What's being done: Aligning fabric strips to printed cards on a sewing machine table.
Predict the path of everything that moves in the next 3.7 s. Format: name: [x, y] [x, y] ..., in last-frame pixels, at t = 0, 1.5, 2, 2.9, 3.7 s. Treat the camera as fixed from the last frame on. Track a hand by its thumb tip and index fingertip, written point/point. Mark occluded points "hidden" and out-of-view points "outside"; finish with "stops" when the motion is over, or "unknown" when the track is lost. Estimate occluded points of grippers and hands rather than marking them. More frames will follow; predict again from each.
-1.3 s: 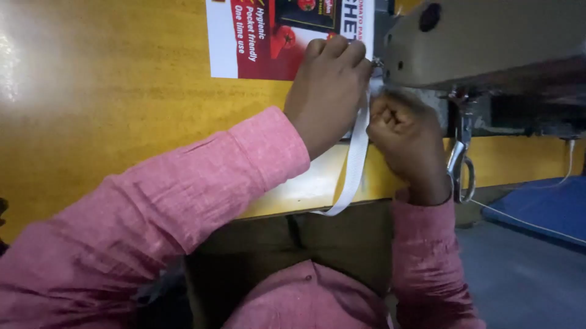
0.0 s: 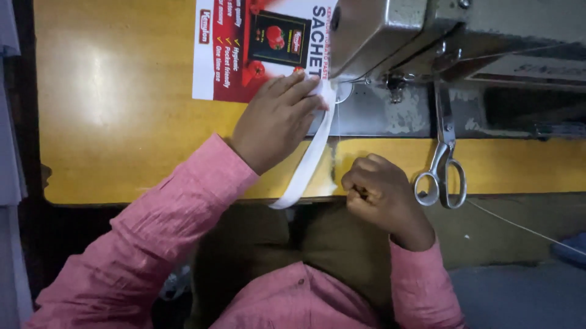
red tomato paste sachet card: [261, 38] [264, 36] [260, 34] [262, 35] [287, 52]
white fabric strip: [313, 154] [330, 107] [326, 110] [327, 108] [332, 120]
left hand: [318, 111]/[324, 99] [324, 120]/[321, 109] [317, 126]/[319, 116] [313, 131]/[313, 122] [324, 127]/[332, 121]
right hand: [344, 193]/[349, 190] [345, 156]/[347, 157] [342, 146]/[346, 147] [362, 169]/[360, 164] [522, 207]/[539, 191]

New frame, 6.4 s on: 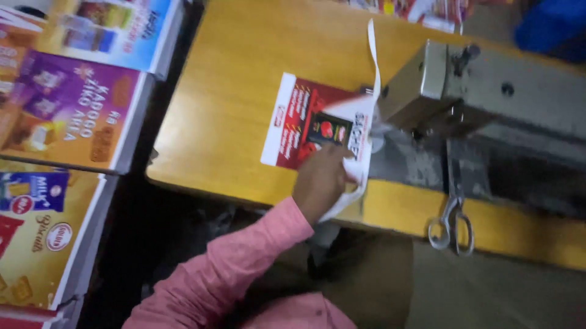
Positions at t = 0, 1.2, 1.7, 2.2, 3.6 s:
white fabric strip: [360, 186] [368, 156] [364, 177] [363, 143] [344, 190]
left hand: [342, 170]/[352, 161] [362, 172]/[359, 179] [361, 164]/[362, 164] [360, 164]/[357, 175] [391, 159]/[398, 162]

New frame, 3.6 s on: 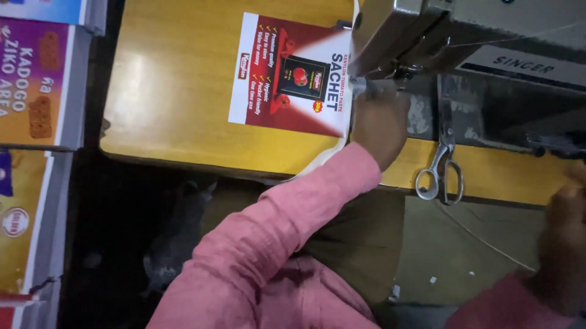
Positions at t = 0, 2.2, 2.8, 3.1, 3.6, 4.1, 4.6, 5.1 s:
red tomato paste sachet card: [293, 75] [293, 75] [298, 79] [298, 74] [298, 78] [300, 52] [300, 41] [302, 39]
white fabric strip: [339, 146] [354, 161] [350, 157] [351, 152] [349, 160] [350, 135] [352, 125] [352, 116]
left hand: [391, 108]/[398, 111] [328, 258]/[314, 251] [340, 131]/[352, 116] [338, 133]/[357, 129] [332, 150]/[348, 151] [336, 121]/[349, 123] [339, 113]/[353, 109] [344, 175]/[349, 165]
right hand: [575, 186]/[565, 167] [350, 198]/[358, 163] [345, 190]/[352, 163] [347, 195]/[349, 169] [348, 199]/[345, 170] [352, 170]/[349, 149] [354, 158]/[351, 138] [349, 193]/[351, 171]

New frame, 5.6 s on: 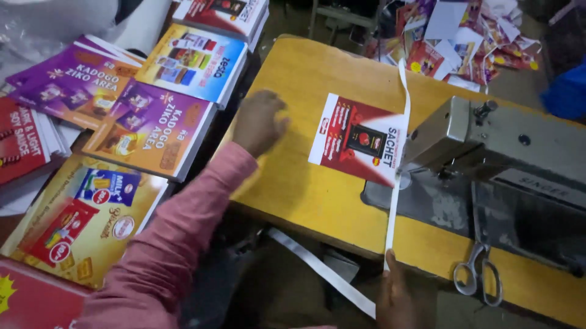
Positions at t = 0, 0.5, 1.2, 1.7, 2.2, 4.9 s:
blue and yellow Zesta card: [190, 62] [193, 56] [191, 55] [292, 172] [304, 194] [298, 175]
left hand: [287, 121]/[285, 111] [238, 87]/[215, 78] [207, 57]/[208, 58] [326, 202]/[333, 197] [358, 227]/[348, 206] [290, 118]/[284, 113]

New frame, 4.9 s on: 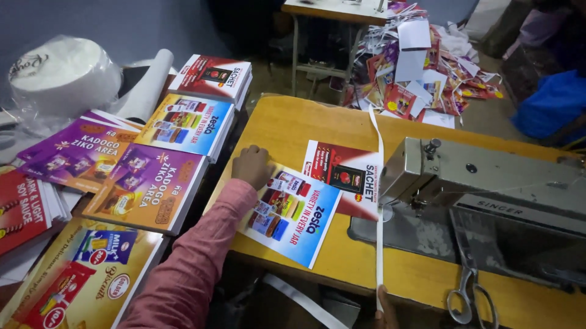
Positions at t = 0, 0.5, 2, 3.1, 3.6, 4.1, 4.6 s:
white fabric strip: [379, 247] [374, 249] [378, 261] [378, 252] [374, 252] [375, 250] [392, 258]
left hand: [272, 162]/[267, 158] [345, 219]/[348, 202] [350, 294]/[352, 263] [379, 299]/[377, 269] [377, 275]/[377, 249] [378, 269]/[379, 246] [383, 278]/[391, 266]
right hand: [378, 313]/[378, 291] [374, 321]/[370, 291] [374, 325]/[377, 297] outside/[379, 304] [375, 315]/[377, 288] [372, 304]/[371, 276] outside

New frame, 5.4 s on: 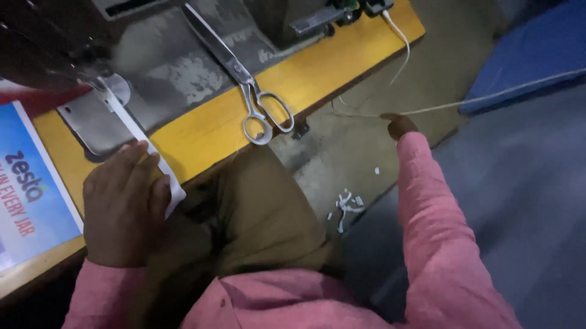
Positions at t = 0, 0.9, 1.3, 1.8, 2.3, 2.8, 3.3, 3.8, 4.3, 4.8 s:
white fabric strip: [146, 144] [123, 161] [147, 174] [128, 169] [132, 166] [142, 164] [135, 164] [129, 170] [126, 159] [130, 156]
blue and yellow Zesta card: [27, 187] [27, 187] [27, 187] [27, 187] [91, 183] [109, 173] [113, 169] [104, 172] [97, 163] [93, 153]
left hand: [159, 174]/[157, 160] [169, 202]/[130, 174] [215, 235]/[208, 242] [82, 277]/[41, 266] [137, 249]/[109, 223] [167, 232]/[127, 200] [138, 170]/[123, 155] [154, 183]/[128, 151] [149, 170]/[120, 143] [146, 159]/[119, 133]
right hand: [402, 129]/[381, 117] [386, 125]/[383, 114] [281, 169]/[276, 153] [157, 209]/[154, 174] [174, 209]/[166, 178] [184, 202]/[173, 175] [174, 216]/[160, 186] [177, 228]/[148, 202] [181, 220]/[155, 195] [179, 220]/[164, 192]

